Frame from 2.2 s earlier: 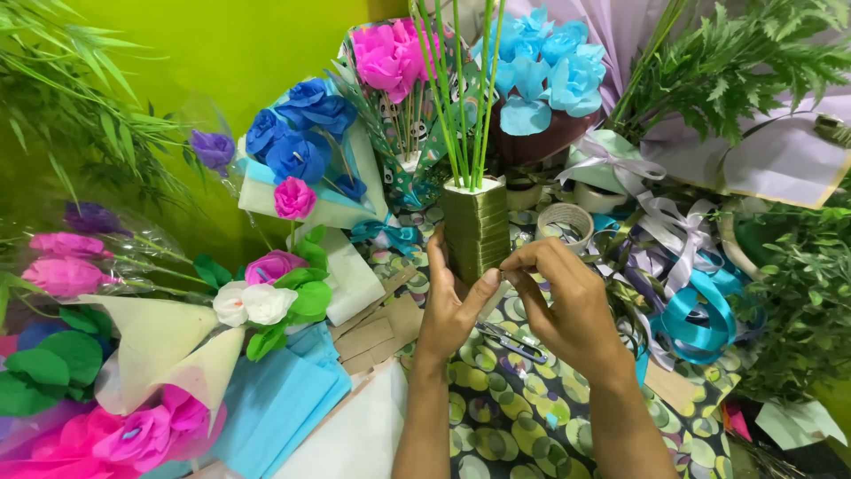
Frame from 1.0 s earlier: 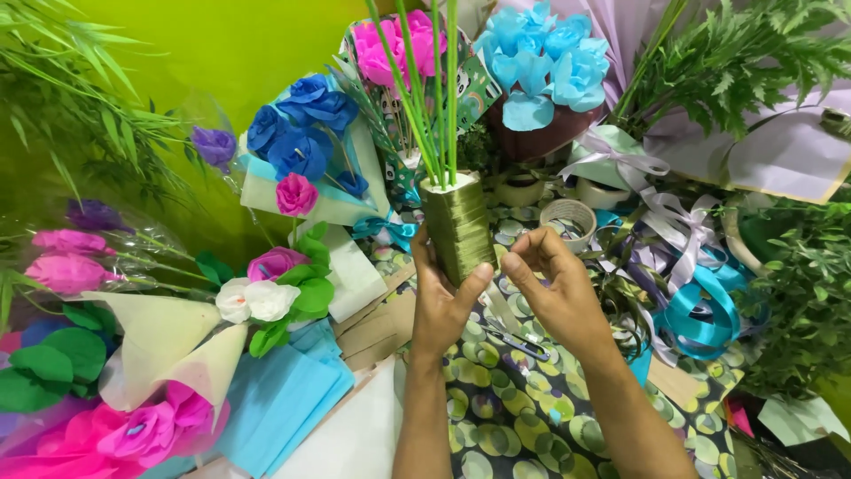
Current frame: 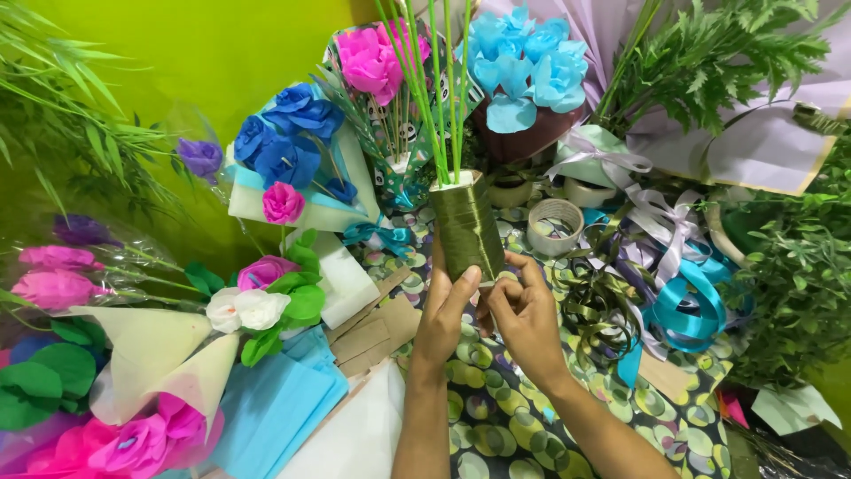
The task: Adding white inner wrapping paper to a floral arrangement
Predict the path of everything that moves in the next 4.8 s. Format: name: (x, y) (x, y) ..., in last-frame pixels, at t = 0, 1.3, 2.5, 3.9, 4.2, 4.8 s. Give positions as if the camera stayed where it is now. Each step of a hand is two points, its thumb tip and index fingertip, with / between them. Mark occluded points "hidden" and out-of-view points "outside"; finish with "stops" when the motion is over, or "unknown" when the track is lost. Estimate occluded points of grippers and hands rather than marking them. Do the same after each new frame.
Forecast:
flower arrangement with green ribbon-wrapped base: (467, 226) (459, 223) (486, 248) (471, 243) stops
clear tape roll: hidden hidden (554, 276) (474, 312) (489, 301) (492, 295)
small metal snips: (507, 342) (507, 342) (507, 342) (510, 343) (509, 317) (512, 283)
left hand: (478, 268)/(458, 214) (499, 262)/(432, 212) (477, 281)/(463, 225) (468, 265)/(452, 226) stops
right hand: (488, 284)/(492, 254) (477, 299)/(493, 242) (500, 304)/(513, 268) (508, 353)/(508, 333) (527, 336)/(524, 336) (485, 279)/(486, 294)

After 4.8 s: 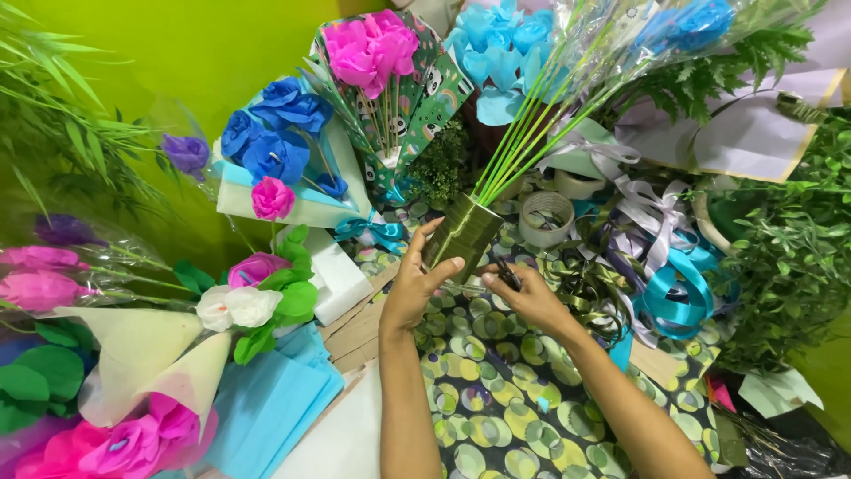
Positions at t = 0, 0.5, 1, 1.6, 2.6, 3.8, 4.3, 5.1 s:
flower arrangement with green ribbon-wrapped base: (463, 237) (462, 239) (462, 239) (462, 242) (466, 245) (471, 255) (467, 247) (446, 233)
clear tape roll: (485, 287) (494, 295) (483, 296) (494, 293) (474, 310) (488, 319) stops
small metal snips: (505, 275) (511, 300) (504, 273) (510, 298) (495, 301) hidden hidden (526, 340)
left hand: (460, 260)/(441, 220) (452, 262)/(436, 220) (454, 261)/(438, 219) (452, 261)/(437, 222) (467, 266)/(452, 223) (453, 280)/(453, 230) (450, 275)/(446, 224) (439, 251)/(434, 212)
right hand: (478, 272)/(480, 287) (495, 297)/(492, 302) (486, 282)/(479, 263) (479, 295)/(487, 268) (474, 301)/(490, 295) (494, 300)/(480, 292) (485, 274)/(482, 266) (480, 266)/(480, 244)

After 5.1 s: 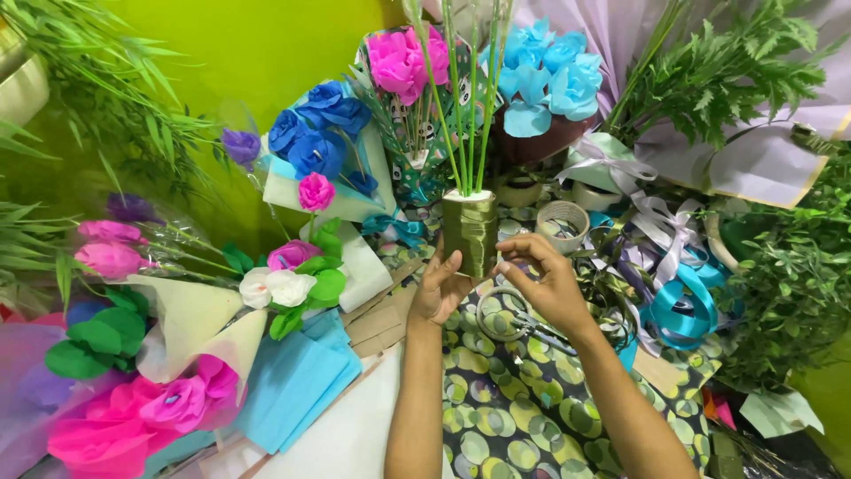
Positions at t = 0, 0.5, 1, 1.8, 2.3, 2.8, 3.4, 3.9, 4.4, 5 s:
flower arrangement with green ribbon-wrapped base: (469, 234) (461, 244) (451, 249) (456, 262) (447, 271) (452, 259) (448, 251) (454, 252) stops
left hand: (461, 250)/(459, 214) (452, 260)/(451, 229) (447, 264)/(442, 233) (476, 269)/(434, 252) (459, 265)/(424, 255) (468, 267)/(445, 237) (463, 255)/(441, 229) (458, 243)/(457, 229) stops
right hand: (499, 266)/(500, 246) (483, 276)/(484, 266) (476, 267)/(475, 261) (473, 275)/(472, 246) (454, 287)/(464, 246) (452, 280)/(465, 231) (454, 239)/(458, 209) (464, 239)/(458, 237) (467, 238)/(465, 241) (466, 241)/(464, 244)

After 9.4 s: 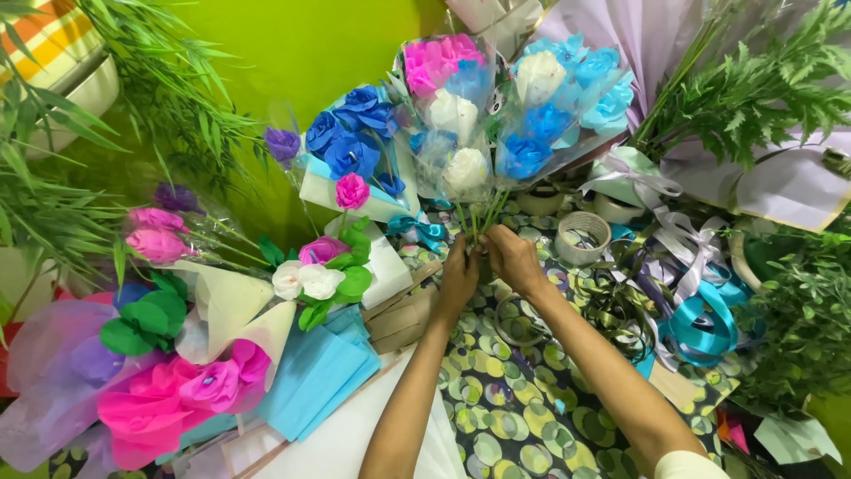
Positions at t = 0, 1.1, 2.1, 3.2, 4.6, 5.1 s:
flower arrangement with green ribbon-wrapped base: (479, 253) (477, 270) stops
clear tape roll: (520, 319) (520, 319) (531, 319) (576, 320) (576, 327) (576, 327)
small metal snips: hidden (567, 342) (554, 305) (596, 300) (583, 315) (583, 315)
brown cardboard piece: (400, 321) (400, 321) (422, 320) (384, 366) stops
tangled olive green ribbon: (616, 309) (616, 309) (621, 315) (637, 289) (628, 290) (613, 300)
left hand: (477, 244)/(481, 241) (482, 233)/(461, 223) (438, 343)/(431, 324) (387, 353)/(391, 339) (376, 354)/(381, 338) (387, 373)/(385, 383)
right hand: (486, 236)/(485, 241) (494, 232)/(496, 208) (548, 320)/(558, 303) (598, 305)/(608, 297) (612, 316)/(613, 309) (600, 299)/(602, 287)

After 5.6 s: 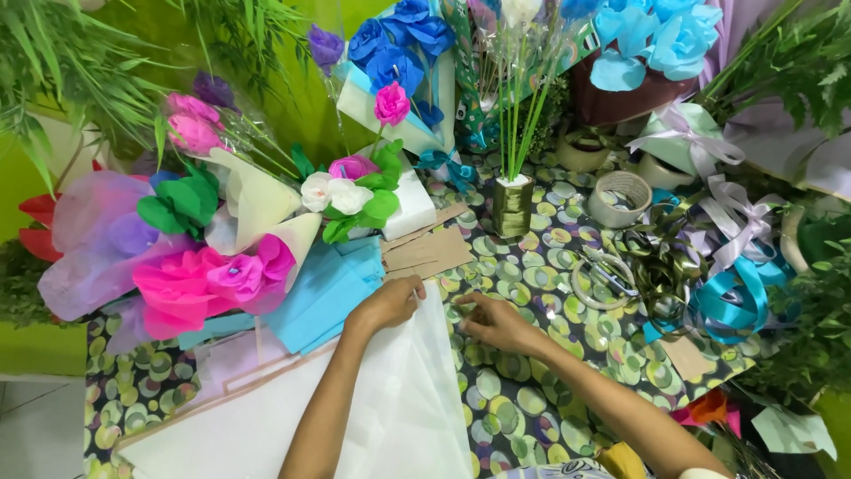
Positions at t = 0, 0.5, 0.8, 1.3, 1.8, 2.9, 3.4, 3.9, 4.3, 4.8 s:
folded white wrapping paper with gold edge: (406, 379) (439, 357) (447, 359) (500, 338) (561, 329) (539, 290) (517, 296) (528, 310) (521, 323) (509, 345)
left hand: (413, 301)/(420, 300) (399, 306)/(394, 313) (398, 283)/(411, 269) (382, 287)/(392, 266) (378, 295)/(391, 268) (432, 279)/(422, 270) (426, 283)/(424, 264) (441, 274)/(441, 266) (445, 282)/(452, 269) (430, 263)/(439, 263)
right hand: (463, 325)/(456, 303) (470, 276)/(467, 269) (476, 346)/(491, 272) (553, 306)/(558, 273) (638, 305)/(631, 298) (637, 279)/(628, 258) (594, 257)/(611, 228) (623, 262)/(635, 247) (607, 289)/(598, 274) (582, 282)/(587, 252)

